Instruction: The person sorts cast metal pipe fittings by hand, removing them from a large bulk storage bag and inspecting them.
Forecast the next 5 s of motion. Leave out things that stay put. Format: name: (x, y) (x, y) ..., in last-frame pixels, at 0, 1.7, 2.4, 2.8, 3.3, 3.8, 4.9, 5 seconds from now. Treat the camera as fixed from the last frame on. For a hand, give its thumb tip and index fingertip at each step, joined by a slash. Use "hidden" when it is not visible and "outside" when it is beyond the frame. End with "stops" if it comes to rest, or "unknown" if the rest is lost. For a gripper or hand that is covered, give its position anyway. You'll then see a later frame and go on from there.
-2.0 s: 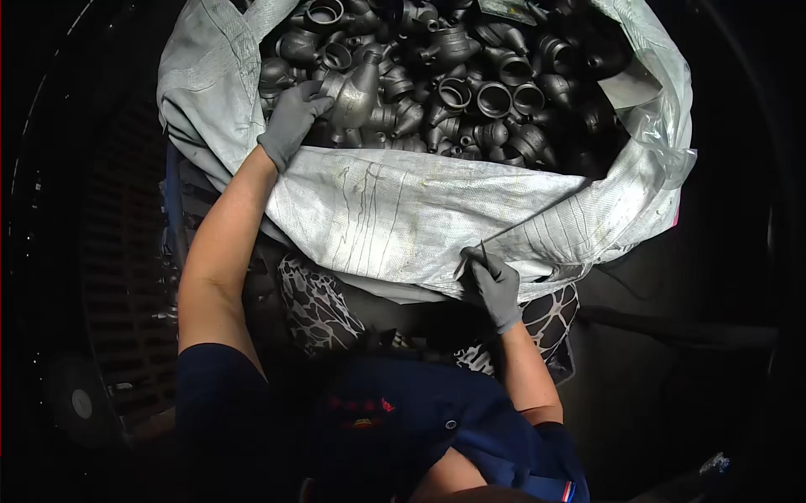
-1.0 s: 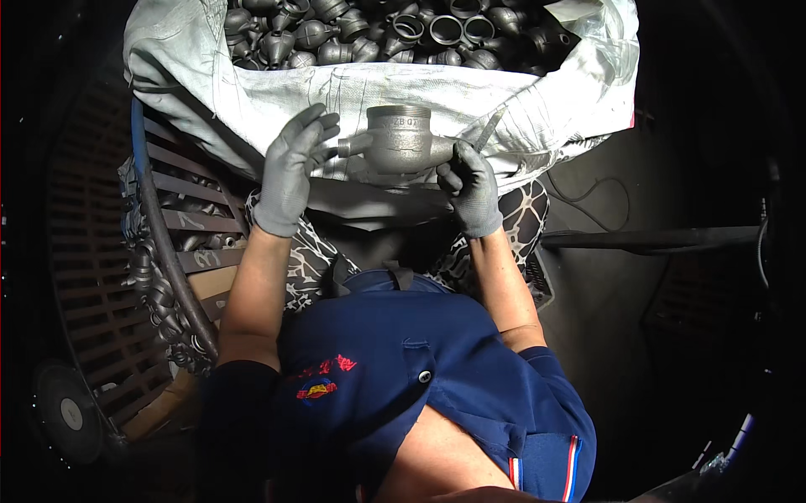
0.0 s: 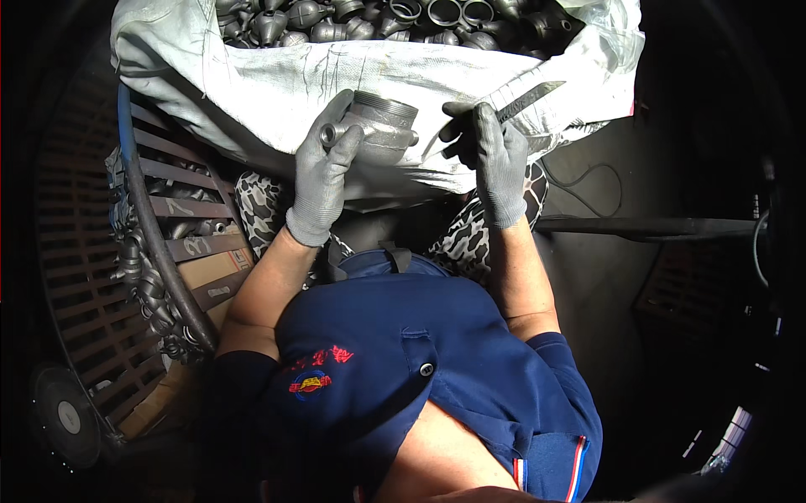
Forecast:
cast metal pipe fitting: (375, 128) (514, 279) hidden hidden hidden hidden hidden hidden
pointed flat metal blade: (525, 102) hidden hidden hidden hidden hidden (486, 89) (487, 93)
left hand: (357, 127)/(348, 98) (359, 122)/(358, 109) (253, 24)/(261, 11) (240, 71)/(241, 68) (242, 95)/(253, 89) (253, 91)/(254, 92) (320, 73)/(332, 68) (324, 79)/(338, 74)
right hand: (482, 103)/(448, 111) (541, 267)/(537, 267) (417, 157)/(408, 142) (420, 171)/(412, 159) (429, 171)/(419, 161) (426, 173)/(416, 164) (439, 104)/(427, 109) (440, 107)/(429, 112)

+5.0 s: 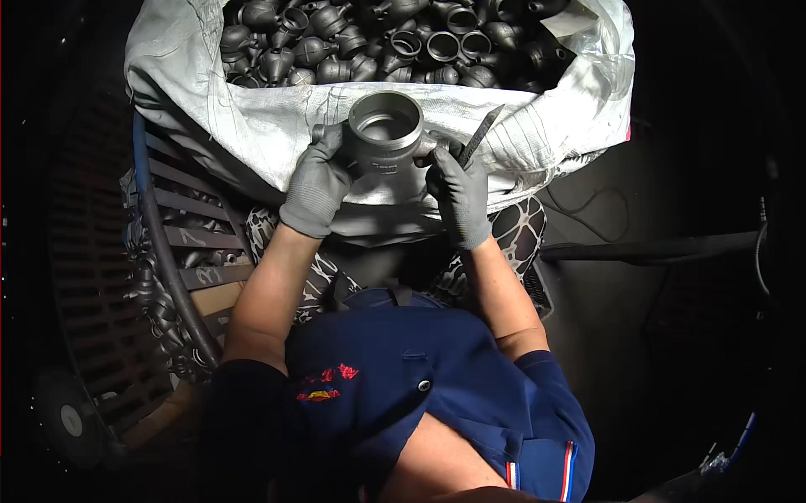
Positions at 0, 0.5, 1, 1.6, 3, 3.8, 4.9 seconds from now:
cast metal pipe fitting: (384, 133) (371, 212) (354, 165) (369, 166) (391, 182) (564, 282) hidden
pointed flat metal blade: (479, 136) (434, 118) (426, 183) (487, 166) (544, 165) hidden hidden
large white woven bulk bag: (382, 179) (382, 179) (382, 179) (382, 179) (382, 179) (382, 179) (373, 157)
left hand: (325, 125)/(339, 120) (342, 161)/(398, 163) (307, 144)/(336, 127) (323, 156)/(351, 143) (338, 162)/(354, 158) (350, 100)/(356, 80) (284, 106)/(299, 95)
right hand: (434, 152)/(423, 158) (406, 154)/(396, 149) (395, 219)/(386, 193) (433, 186)/(420, 175) (501, 173)/(474, 159) (577, 297)/(573, 300) (432, 233)/(433, 236)

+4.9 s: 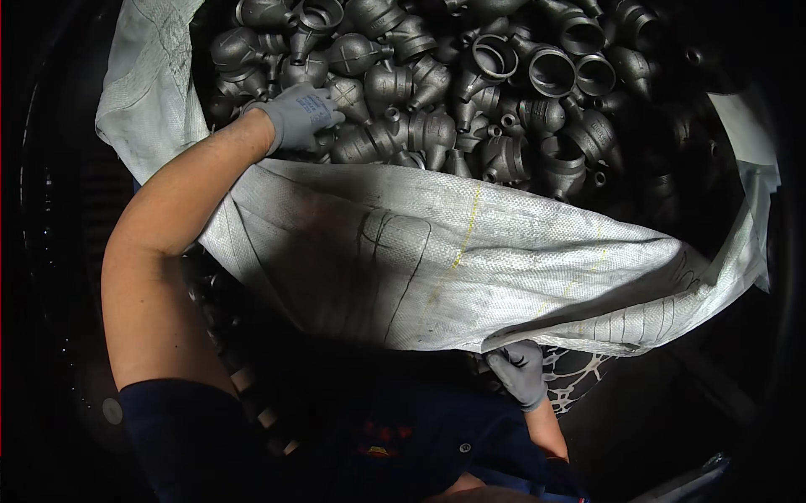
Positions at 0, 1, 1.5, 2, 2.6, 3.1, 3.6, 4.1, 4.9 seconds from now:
cast metal pipe fitting: hidden hidden (324, 126) (456, 491) (394, 483) (348, 454) (368, 470) (389, 463) (379, 469)
pointed flat metal blade: hidden hidden (505, 325) (599, 313) (545, 304) (493, 399) (543, 370) (537, 341) (517, 345)
large white woven bulk bag: (435, 245) (472, 269) (459, 292) stops
left hand: (316, 144)/(338, 125) (350, 192)/(358, 189) (288, 80)/(296, 67) (351, 307)/(363, 281) (423, 380)/(458, 338) (311, 264)/(343, 236) (337, 320)/(335, 273) (350, 347)/(346, 305) (346, 348)/(341, 305)
right hand: (488, 356)/(489, 358) (482, 356)/(480, 356) (488, 341)/(480, 343) (559, 341)/(524, 297) (506, 342)/(488, 308) (428, 426)/(430, 367) (482, 384)/(478, 343) (505, 357)/(476, 344) (505, 357)/(455, 362)

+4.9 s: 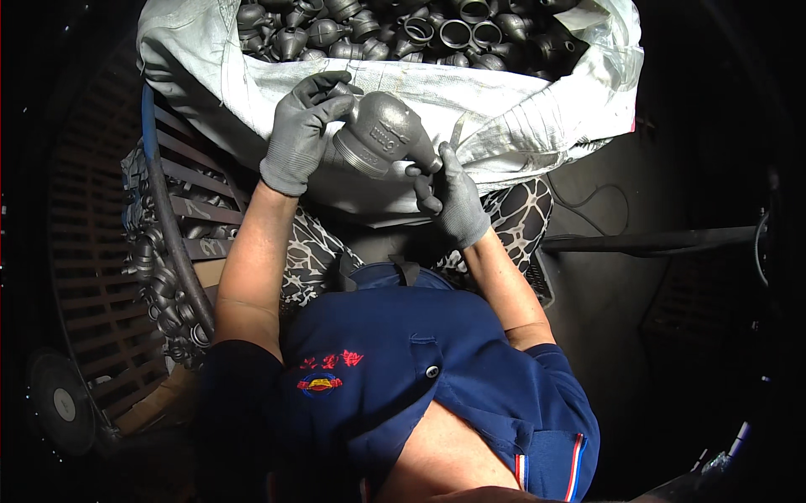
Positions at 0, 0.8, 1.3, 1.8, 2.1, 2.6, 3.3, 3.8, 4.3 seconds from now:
cast metal pipe fitting: (380, 133) hidden hidden hidden hidden hidden (142, 265) stops
cast metal pipe fitting: hidden hidden hidden hidden hidden (314, 35) (375, 109) (376, 131) (390, 138)
pointed flat metal blade: (455, 136) (455, 150) (459, 177) (486, 187) (486, 184) (471, 163) (488, 116) (481, 131) (473, 123)
left hand: (345, 101)/(344, 79) (100, 244)/(92, 238) (300, 35)/(308, 26) (282, 110)/(287, 109) (284, 110)/(285, 113) (293, 29)/(297, 17) (323, 77)/(331, 70) (325, 96)/(335, 95) (353, 112)/(356, 96)
right hand: (449, 145)/(414, 175) (436, 156)/(421, 157) (433, 181)/(419, 176) (453, 194)/(436, 190) (453, 193)/(438, 184) (446, 171)/(428, 172) (442, 127)/(436, 109) (444, 140)/(430, 138) (454, 139)/(435, 135)

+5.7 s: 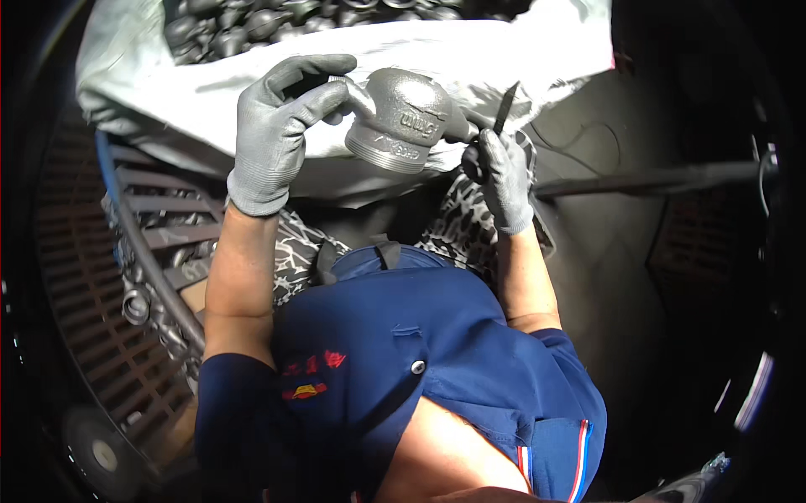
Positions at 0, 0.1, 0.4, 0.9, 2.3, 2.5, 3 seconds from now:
cast metal pipe fitting: (401, 118) (444, 132) (568, 183) (533, 251) hidden hidden hidden
pointed flat metal blade: (504, 109) (533, 124) (631, 210) (576, 243) (393, 113) (398, 135) (368, 137)
large white woven bulk bag: (365, 53) (365, 53) (365, 53) (365, 53) (326, 119) (336, 152) (344, 119)
left hand: (337, 83)/(343, 63) (396, 88)/(403, 67) (414, 62)/(418, 38) (256, 31)/(251, 18) (237, 93)/(242, 91) (224, 138)/(218, 146) (239, 99)/(237, 95)
right hand: (484, 130)/(465, 115) (512, 141)/(491, 127) (609, 203)/(593, 196) (559, 244)/(553, 244) (413, 115)/(410, 96) (421, 124)/(409, 104) (401, 116)/(401, 107)

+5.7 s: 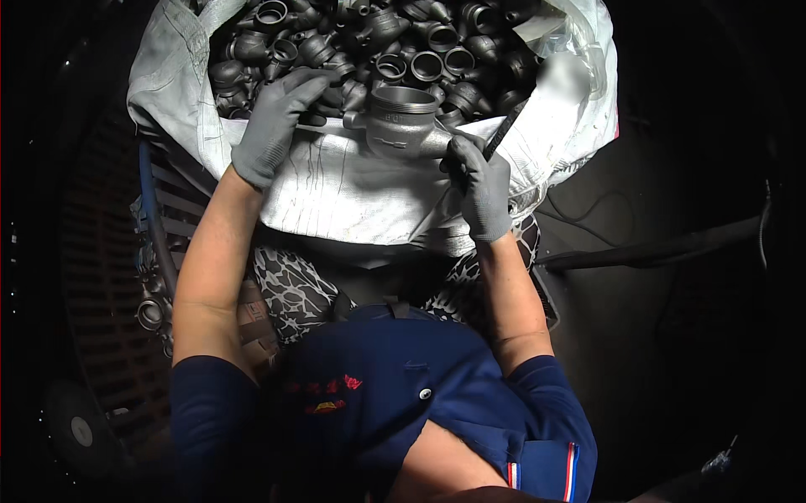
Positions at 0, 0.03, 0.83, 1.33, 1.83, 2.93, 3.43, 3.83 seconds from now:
cast metal pipe fitting: (402, 122) (406, 122) (371, 153) (360, 165) (352, 171) (347, 184) (367, 186) (458, 221)
pointed flat metal blade: (502, 131) (505, 136) (467, 160) (463, 157) (439, 162) (453, 188) (464, 183) (537, 237)
left hand: (322, 83)/(334, 83) (311, 83)/(327, 77) (307, 161)/(313, 131) (297, 182)/(302, 145) (301, 173)/(302, 146) (322, 185)/(317, 163) (313, 183)/(314, 156) (419, 184)/(422, 161)
right hand: (454, 140)/(446, 135) (463, 141)/(449, 140) (443, 168)/(425, 183) (433, 175)/(415, 188) (417, 181)/(400, 205) (403, 188)/(394, 179) (441, 199)/(419, 199) (511, 257)/(497, 266)

